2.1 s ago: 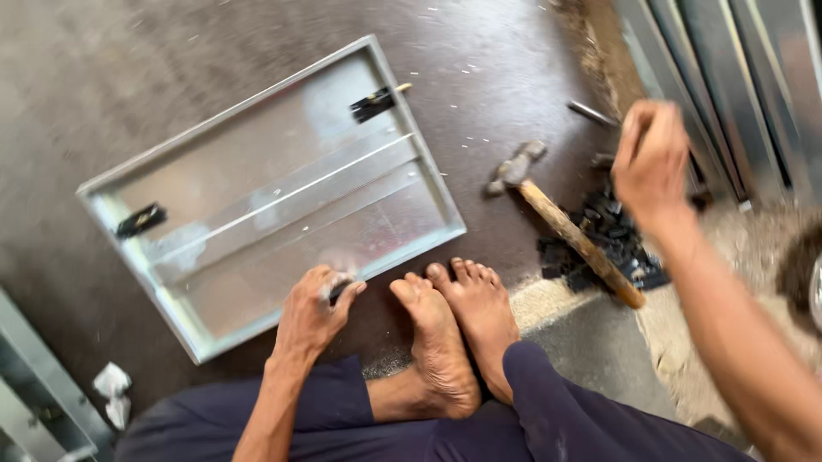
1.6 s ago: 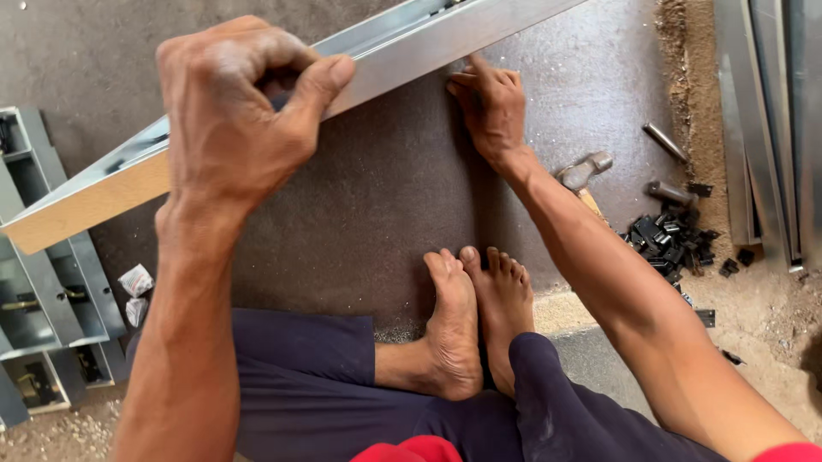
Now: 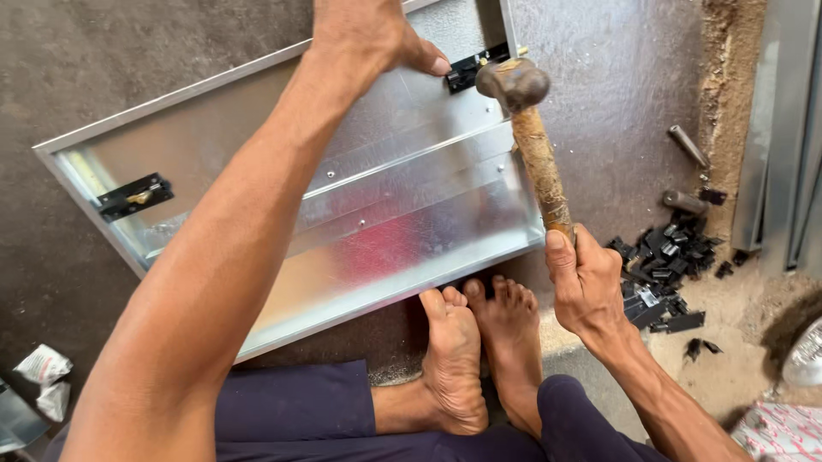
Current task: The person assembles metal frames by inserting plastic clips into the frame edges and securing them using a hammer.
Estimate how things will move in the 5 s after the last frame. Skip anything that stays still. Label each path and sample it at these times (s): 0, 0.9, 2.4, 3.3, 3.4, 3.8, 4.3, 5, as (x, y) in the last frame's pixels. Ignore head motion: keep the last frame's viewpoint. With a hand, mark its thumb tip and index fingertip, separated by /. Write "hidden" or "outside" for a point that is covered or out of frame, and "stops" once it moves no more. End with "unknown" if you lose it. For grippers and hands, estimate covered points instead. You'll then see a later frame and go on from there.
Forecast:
galvanized metal tray frame: (315, 186) (320, 175) (319, 177) (330, 178) stops
ball-peen hammer with wooden handle: (539, 167) (550, 161) (618, 181) (629, 184) (639, 168) (561, 162) (598, 153) (592, 112)
thin steel punch: (688, 146) (688, 146) (688, 146) (468, 48) (482, 42) (469, 52) outside outside
left hand: (445, 58)/(404, 14) (441, 57)/(400, 11) (450, 49)/outside (468, 49)/(476, 35) (467, 48)/(478, 32) (459, 55)/(476, 42) outside (454, 43)/outside
right hand: (554, 234)/(556, 255) (559, 233)/(560, 256) (608, 258)/(588, 274) (619, 256)/(593, 277) (631, 255)/(601, 272) (592, 233)/(588, 250) (585, 227)/(575, 250) (623, 190)/(596, 210)

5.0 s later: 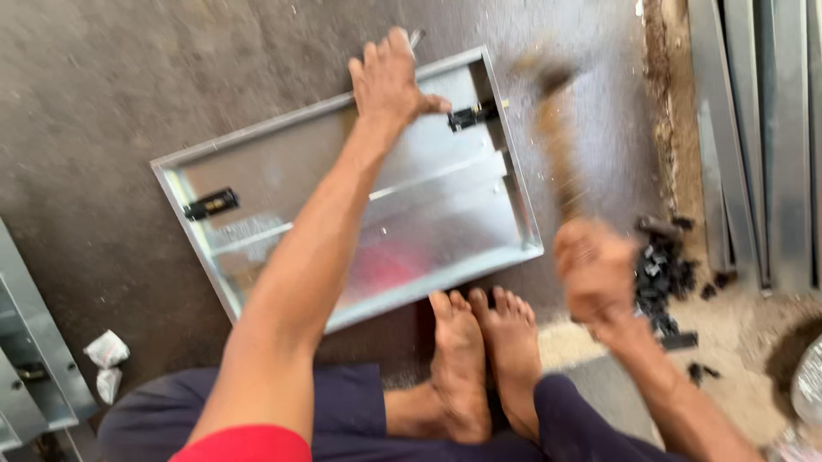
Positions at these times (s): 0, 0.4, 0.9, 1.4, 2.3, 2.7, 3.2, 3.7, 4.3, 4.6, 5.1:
galvanized metal tray frame: (349, 205) (349, 205) (349, 205) (347, 246) outside outside hidden hidden hidden hidden hidden
galvanized metal tray frame: hidden hidden hidden hidden hidden hidden hidden outside (276, 209) stops
ball-peen hammer with wooden handle: (560, 154) (530, 234) (620, 217) (623, 241) stops
thin steel punch: (415, 40) (414, 50) (566, 210) hidden hidden hidden hidden hidden hidden hidden hidden
left hand: (448, 108)/(403, 43) (451, 107)/(405, 48) (470, 101)/(427, 68) (398, 344)/(419, 352) unknown
right hand: (596, 218)/(577, 238) (553, 289)/(548, 281) (622, 264)/(634, 254) (483, 322)/(477, 294) unknown

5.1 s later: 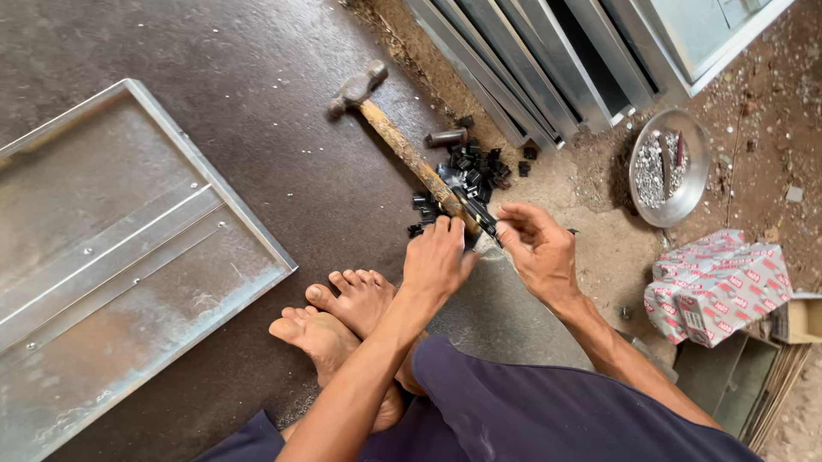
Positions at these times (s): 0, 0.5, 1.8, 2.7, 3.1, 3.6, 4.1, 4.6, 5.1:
ball-peen hammer with wooden handle: (408, 157) (408, 157) (408, 157) (408, 157) (408, 157) (405, 142) (313, 165) (293, 146) (465, 89)
black latch with brass bolt: (479, 214) hidden (217, 281) (109, 156) (110, 152) (121, 154) (122, 177) (109, 178) (77, 176)
left hand: (471, 259)/(456, 232) (460, 264)/(457, 253) (247, 284)/(242, 278) (176, 186)/(154, 174) (186, 179)/(165, 167) (195, 171)/(171, 169) (191, 177)/(169, 184) (182, 177)/(159, 175) (362, 180)/(367, 170)
right hand: (509, 228)/(514, 208) (483, 164)/(478, 152) (300, 152)/(297, 142) (203, 175)/(215, 162) (209, 169)/(219, 160) (408, 185)/(424, 165) (314, 211)/(344, 217) (309, 193)/(342, 209) (451, 169)/(453, 200)

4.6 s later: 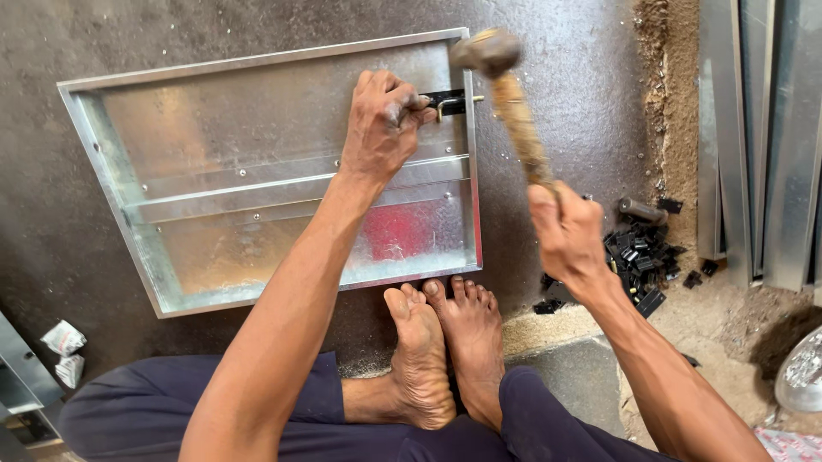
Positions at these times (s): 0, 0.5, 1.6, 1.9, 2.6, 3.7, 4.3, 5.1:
ball-peen hammer with wooden handle: (520, 128) (746, 177) (637, 165) (700, 179) (744, 181) (543, 183) (604, 126) (544, 174)
thin steel punch: hidden hidden (473, 61) (621, 193) hidden (605, 232) stops
thick dark steel punch: (641, 210) (641, 210) hidden hidden hidden (459, 76) (454, 66) (448, 60)
left hand: (432, 111)/(418, 99) (574, 200)/(588, 195) (480, 75)/(495, 64) (583, 182)/(611, 173) (630, 219)/(640, 214) (450, 82)/(460, 58) (447, 77)/(459, 48) (448, 74)/(459, 52)
right hand: (543, 194)/(548, 219) (705, 254)/(670, 276) (645, 243)/(629, 268) (687, 251)/(656, 277) (715, 257)/(673, 274) (557, 242)/(549, 271) (592, 230)/(582, 250) (557, 233)/(559, 245)

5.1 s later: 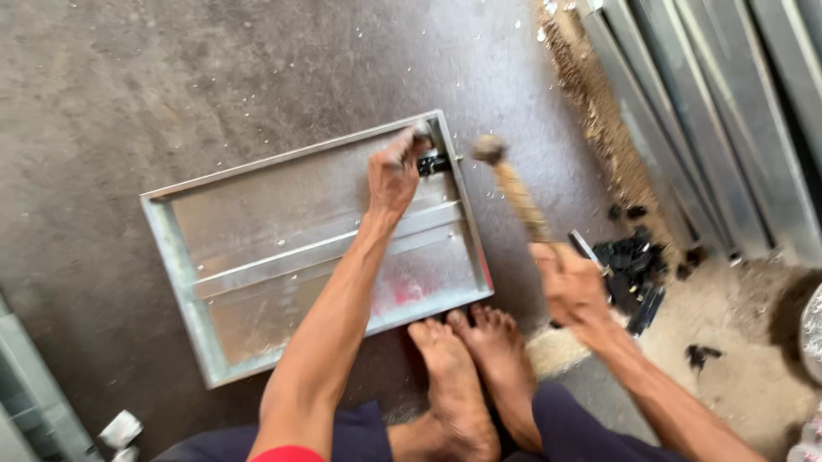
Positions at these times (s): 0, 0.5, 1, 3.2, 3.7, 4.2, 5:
galvanized metal tray frame: (321, 250) (321, 250) (321, 250) hidden (332, 241) (331, 236) (333, 227)
ball-peen hammer with wooden handle: (520, 205) (570, 257) (570, 257) (484, 199) (488, 197) (478, 194) (481, 192)
thick dark steel punch: (421, 133) (548, 276) stops
black latch with brass bolt: (433, 164) (446, 142) (445, 144) hidden (423, 145) (418, 146) (417, 139)
left hand: (423, 144)/(428, 127) (423, 159)/(410, 148) (417, 158)/(401, 153) unknown
right hand: (540, 250)/(546, 260) (621, 191)/(621, 179) (624, 164)/(623, 163) (504, 246)/(511, 258) (506, 244)/(515, 267) (502, 239)/(509, 257) (510, 238)/(514, 259)

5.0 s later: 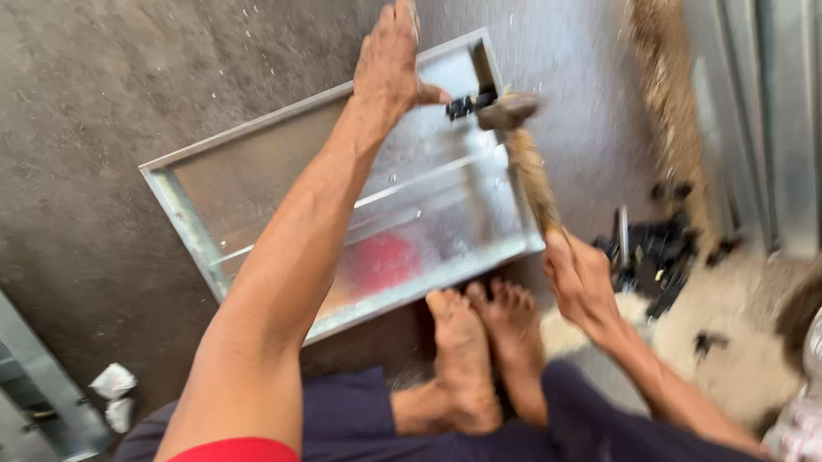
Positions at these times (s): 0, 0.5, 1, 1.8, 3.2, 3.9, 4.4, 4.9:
galvanized metal tray frame: (353, 195) (359, 208) (357, 210) (357, 210) (210, 217) (280, 186) stops
ball-peen hammer with wooden handle: (533, 180) (547, 231) (612, 169) (551, 93) (608, 182) stops
black latch with brass bolt: (467, 105) (476, 117) (185, 307) stops
black latch with brass bolt: hidden hidden hidden hidden hidden hidden (477, 234) (401, 204)
left hand: (448, 108)/(416, 25) (457, 117)/(431, 51) (474, 123)/(450, 96) (458, 139)/(436, 98) (401, 352)/(391, 345) (470, 273)/(460, 260) (468, 258)/(473, 244) (397, 220)/(393, 190)
right hand: (561, 240)/(556, 259) (578, 287)/(569, 290) (627, 222)/(610, 250) (610, 134)/(635, 171) (475, 334)/(482, 318) (638, 303)/(655, 274) (666, 218)/(664, 210) (662, 200)/(669, 206)

